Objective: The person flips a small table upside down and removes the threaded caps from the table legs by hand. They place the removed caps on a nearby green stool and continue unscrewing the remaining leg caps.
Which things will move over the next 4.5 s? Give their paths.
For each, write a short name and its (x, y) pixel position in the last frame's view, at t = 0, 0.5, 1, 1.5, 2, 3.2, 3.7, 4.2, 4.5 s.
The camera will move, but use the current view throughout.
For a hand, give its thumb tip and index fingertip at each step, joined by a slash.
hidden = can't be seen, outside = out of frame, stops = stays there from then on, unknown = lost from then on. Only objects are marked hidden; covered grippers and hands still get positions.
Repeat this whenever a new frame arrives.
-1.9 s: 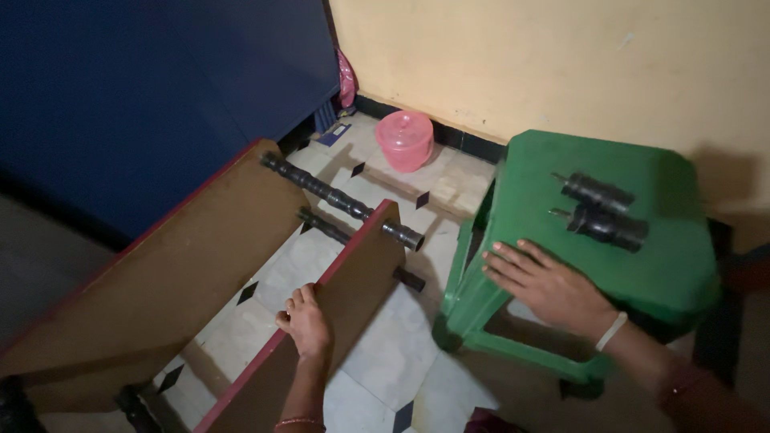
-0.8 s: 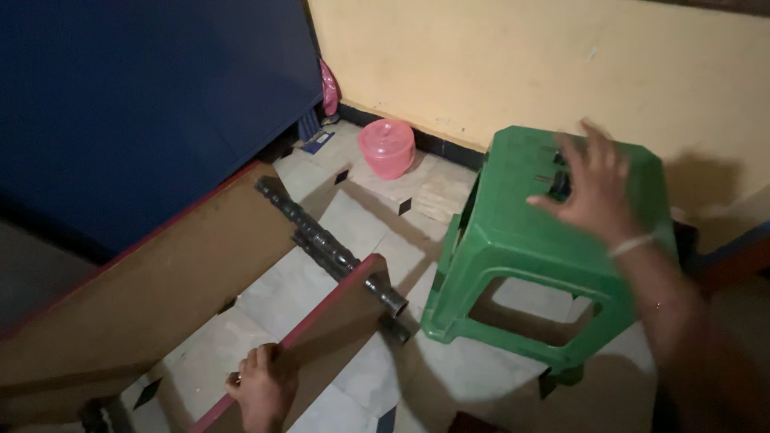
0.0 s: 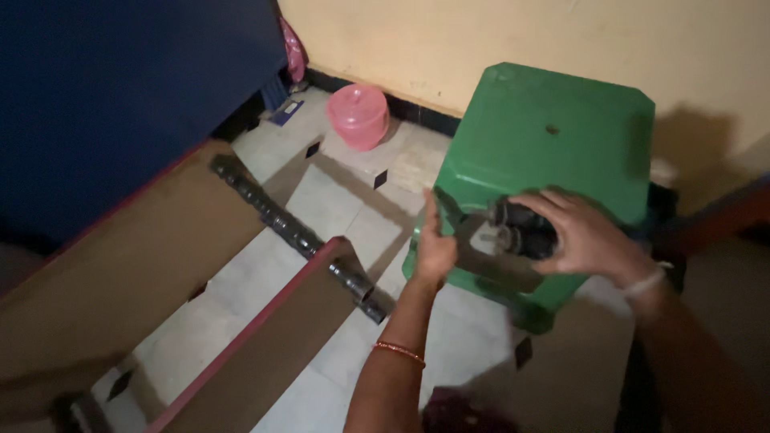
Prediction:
pair of black threaded leg caps: (525, 229) (459, 320) (454, 326) (444, 365) stops
black threaded leg cap: (351, 279) (351, 279) (351, 279) (351, 279) (303, 305) (304, 303) (298, 302) (286, 302) (296, 313)
green plastic stool: (539, 183) (514, 182) stops
left hand: (450, 246)/(433, 207) (399, 410)/(390, 374) outside/(373, 404) (289, 363)/(279, 326) (276, 356)/(261, 309) (289, 379)/(263, 297) stops
right hand: (530, 270)/(507, 200) (465, 348)/(465, 302) (455, 358)/(463, 307) (417, 286)/(413, 285) (337, 294)/(338, 296) (343, 295)/(344, 285) (339, 305)/(348, 284) (339, 305)/(346, 288) (344, 287)/(340, 299)

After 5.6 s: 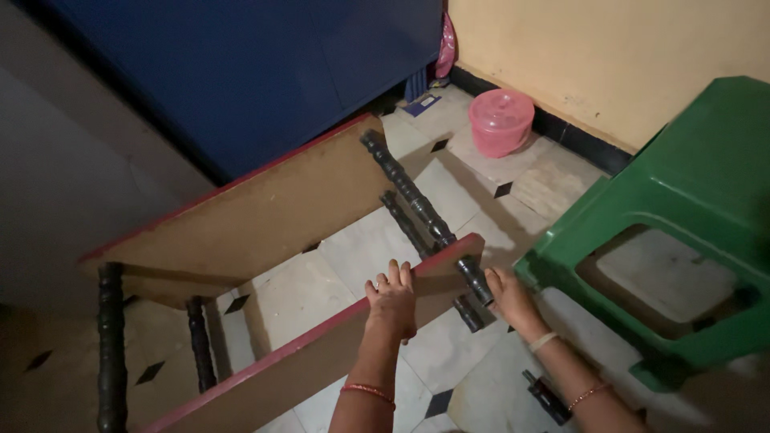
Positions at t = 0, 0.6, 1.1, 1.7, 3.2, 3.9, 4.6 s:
right hand: (487, 272)/(480, 279) (466, 289)/(476, 272) (471, 293)/(482, 277) (486, 265)/(474, 270) (470, 272)/(473, 260) (464, 285)/(475, 266) (475, 260)/(461, 274)

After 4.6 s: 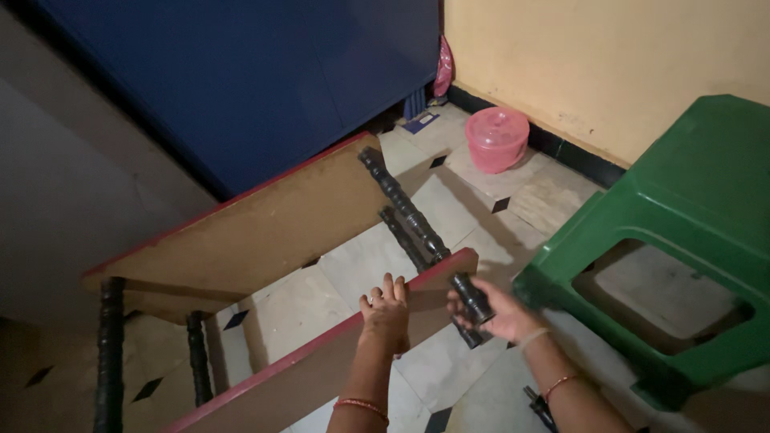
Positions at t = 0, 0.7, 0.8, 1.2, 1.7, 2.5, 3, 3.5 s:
black threaded leg cap: (472, 298) (462, 288) (463, 293) (464, 288) (472, 303) (470, 294) (498, 307) (564, 372)
left hand: (398, 357)/(396, 276) (396, 358)/(396, 278) (396, 357)/(397, 277) (393, 350)/(395, 277) (395, 345)/(397, 276) (396, 337)/(396, 277) (396, 338)/(395, 277) outside
right hand: (470, 278)/(457, 292) (460, 301)/(467, 295) (460, 299)/(467, 289) (459, 303)/(466, 292) (458, 292)/(455, 291) (463, 307)/(472, 282) (496, 319)/(501, 299) (567, 397)/(563, 367)

